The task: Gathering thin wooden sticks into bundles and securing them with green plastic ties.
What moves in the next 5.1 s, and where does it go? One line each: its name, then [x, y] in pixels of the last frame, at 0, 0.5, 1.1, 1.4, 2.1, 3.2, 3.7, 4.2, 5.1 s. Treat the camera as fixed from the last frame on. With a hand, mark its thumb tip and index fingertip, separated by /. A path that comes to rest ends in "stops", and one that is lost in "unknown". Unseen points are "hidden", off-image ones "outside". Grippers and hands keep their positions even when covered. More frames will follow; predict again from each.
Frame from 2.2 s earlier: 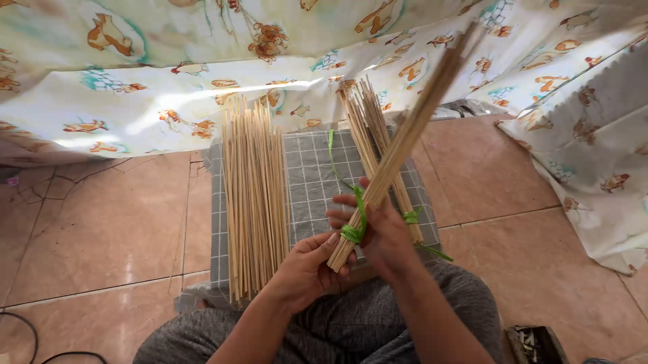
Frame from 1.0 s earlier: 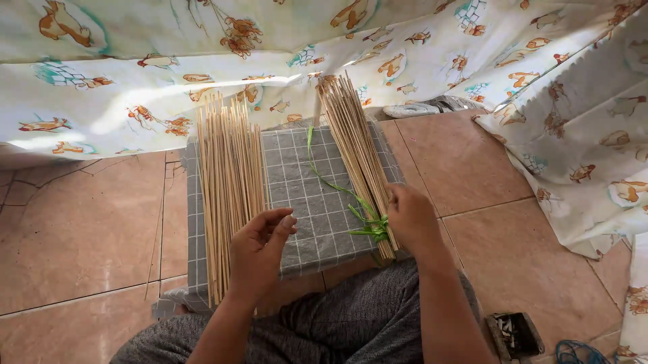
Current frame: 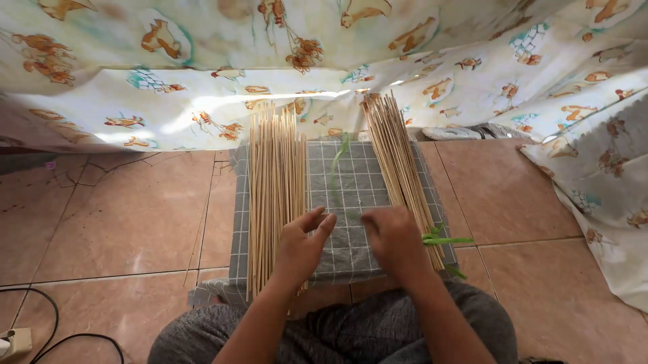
green plastic tie: [339, 200] [341, 277] [374, 323] [369, 326] [386, 323] [374, 325] [375, 323] stops
left hand: [334, 218]/[324, 211] [322, 222]/[334, 230] [343, 271]/[336, 254] [275, 214]/[245, 207] [282, 227]/[251, 193] [275, 222]/[256, 192] [269, 222]/[253, 195] [267, 222]/[255, 199] [267, 228]/[262, 218]
right hand: [363, 220]/[363, 219] [356, 250]/[344, 260] [406, 219]/[396, 209] [335, 243]/[336, 232] [343, 241]/[341, 229] [343, 246]/[342, 229] stops

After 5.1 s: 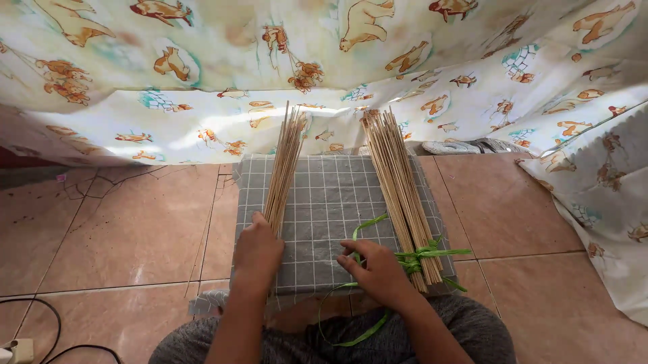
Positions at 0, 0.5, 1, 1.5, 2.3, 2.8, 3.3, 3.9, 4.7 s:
bunch of thin wooden sticks: [274, 204] [293, 208] [324, 207] [316, 154] [321, 146] [292, 149] [307, 150] [308, 156] [310, 156]
green plastic tie: [370, 332] [369, 332] [370, 332] [363, 330] [364, 324] [360, 330] [391, 286] [364, 323] [365, 321]
left hand: [268, 240]/[264, 230] [296, 243]/[289, 231] [329, 248]/[332, 246] [344, 214]/[330, 198] [336, 204]/[326, 218] [341, 215]/[331, 210] [338, 212]/[335, 215] [330, 209]/[325, 232] [339, 214]/[336, 214]
right hand: [342, 261]/[342, 244] [342, 259]/[342, 241] [339, 254]/[342, 240] [337, 257]/[332, 247] [353, 235]/[350, 233] [326, 269]/[330, 260] [322, 269]/[328, 251] [346, 237]/[345, 222] [355, 231]/[349, 219]

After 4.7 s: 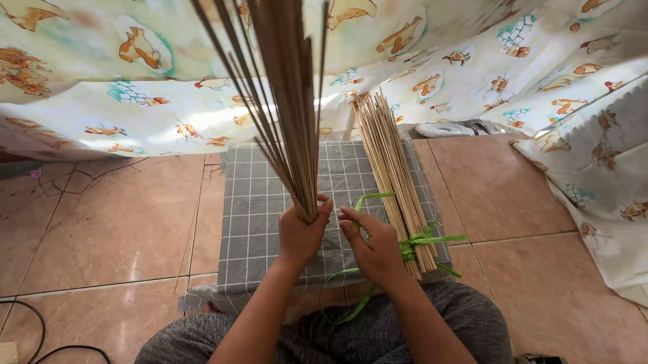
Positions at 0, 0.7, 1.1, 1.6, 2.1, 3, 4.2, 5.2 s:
bunch of thin wooden sticks: [297, 142] [311, 148] [355, 143] [372, 141] [342, 141] [334, 138] [275, 143] [243, 173]
green plastic tie: [357, 308] [357, 308] [373, 281] [369, 283] [365, 278] [366, 275] [352, 314] [348, 292]
left hand: [329, 201]/[326, 202] [334, 206]/[334, 204] [346, 216]/[344, 214] [351, 232]/[350, 231] [341, 225]/[340, 228] [341, 213]/[342, 223] [351, 228]/[336, 252] [351, 235]/[359, 200]
right hand: [345, 219]/[340, 206] [341, 222]/[341, 207] [318, 228]/[342, 173] [319, 211]/[330, 201] [304, 199]/[314, 199] [327, 200]/[333, 182] [329, 272]/[328, 262] [342, 246]/[355, 257]

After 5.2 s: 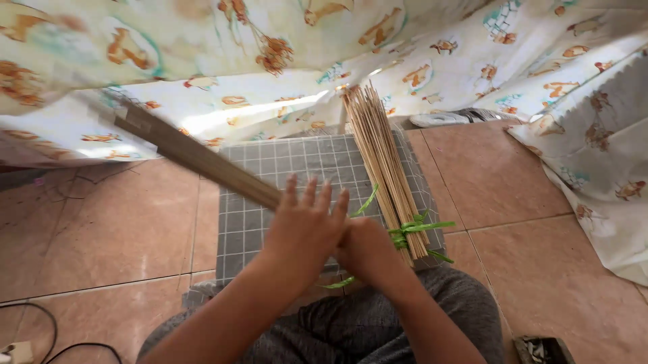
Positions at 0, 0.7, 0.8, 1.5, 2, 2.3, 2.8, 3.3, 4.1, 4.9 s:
bunch of thin wooden sticks: [231, 174] [219, 253] [222, 259] [261, 244] [244, 265] [247, 264] [252, 265] [246, 261] [175, 235] [220, 303]
green plastic tie: [340, 284] [375, 288] [370, 300] [351, 290] [346, 291] [343, 290] [341, 288] [348, 292] [337, 253] [363, 300]
left hand: [340, 229]/[346, 193] [305, 232]/[308, 212] [308, 234]/[310, 215] [312, 221]/[302, 219] [352, 249]/[320, 197] [346, 254]/[328, 196] [346, 255]/[335, 197] [335, 230]/[335, 202] [315, 247]/[302, 237] [364, 327]/[334, 305]
right hand: [332, 240]/[346, 249] [390, 208]/[376, 186] [385, 209]/[383, 166] [324, 237]/[322, 220] [347, 229]/[333, 210] [345, 231]/[336, 228] [338, 229]/[335, 219] [339, 238]/[332, 219] [378, 269]/[380, 269] [353, 269]/[350, 270]

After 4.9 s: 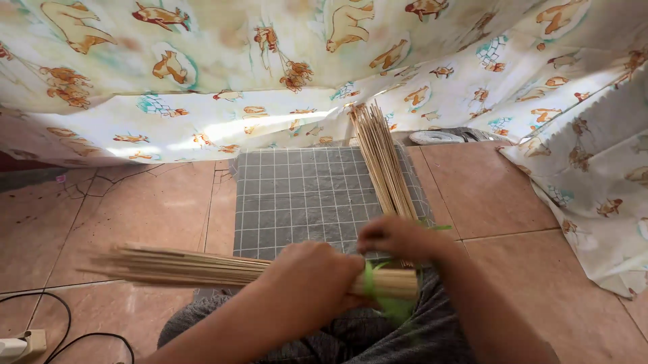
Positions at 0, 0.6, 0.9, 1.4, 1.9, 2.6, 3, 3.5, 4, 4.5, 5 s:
bunch of thin wooden sticks: [253, 273] [265, 261] [274, 247] [247, 264] [229, 262] [240, 236] [211, 240] [229, 255] [208, 256] [252, 272] [202, 250]
green plastic tie: [372, 283] [376, 277] [375, 291] [355, 279] [360, 287] [345, 237] [343, 248] [376, 247] [342, 241] [377, 285] [347, 246]
left hand: [375, 298]/[349, 281] [367, 275]/[355, 226] [335, 244]/[331, 241] [341, 245]/[328, 237] [365, 278]/[339, 225] [325, 232]/[330, 222] [306, 225]/[307, 224] [351, 281]/[341, 284] [315, 234]/[311, 238] [345, 276]/[337, 276] [329, 247]/[322, 249]
right hand: [362, 260]/[358, 261] [380, 210]/[371, 217] [375, 231]/[365, 201] [408, 193]/[400, 182] [355, 226]/[344, 225] [359, 252]/[346, 247] [373, 280]/[365, 262] [386, 196]/[385, 198] [373, 304]/[375, 298] [374, 268]/[367, 274] [408, 309]/[399, 294]

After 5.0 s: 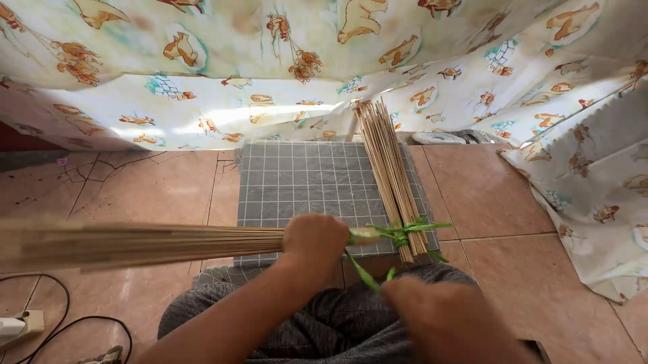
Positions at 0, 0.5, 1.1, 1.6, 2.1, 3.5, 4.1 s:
bunch of thin wooden sticks: [208, 241] [225, 254] [225, 258] [269, 268] [254, 265] [277, 274] [310, 305]
green plastic tie: [351, 243] [352, 241] [356, 249] [394, 287] [373, 284] [386, 296] [362, 222]
left hand: [333, 244]/[326, 246] [323, 230]/[316, 229] [330, 247]/[326, 247] [359, 265]/[351, 264] [355, 276]/[347, 279] [364, 288]/[357, 282] [370, 235]/[365, 210]
right hand: [411, 306]/[402, 292] [360, 293]/[364, 300] [358, 293]/[363, 298] [381, 236]/[379, 240] [388, 253]/[391, 263] [385, 262]/[384, 273] [386, 238]/[384, 240]

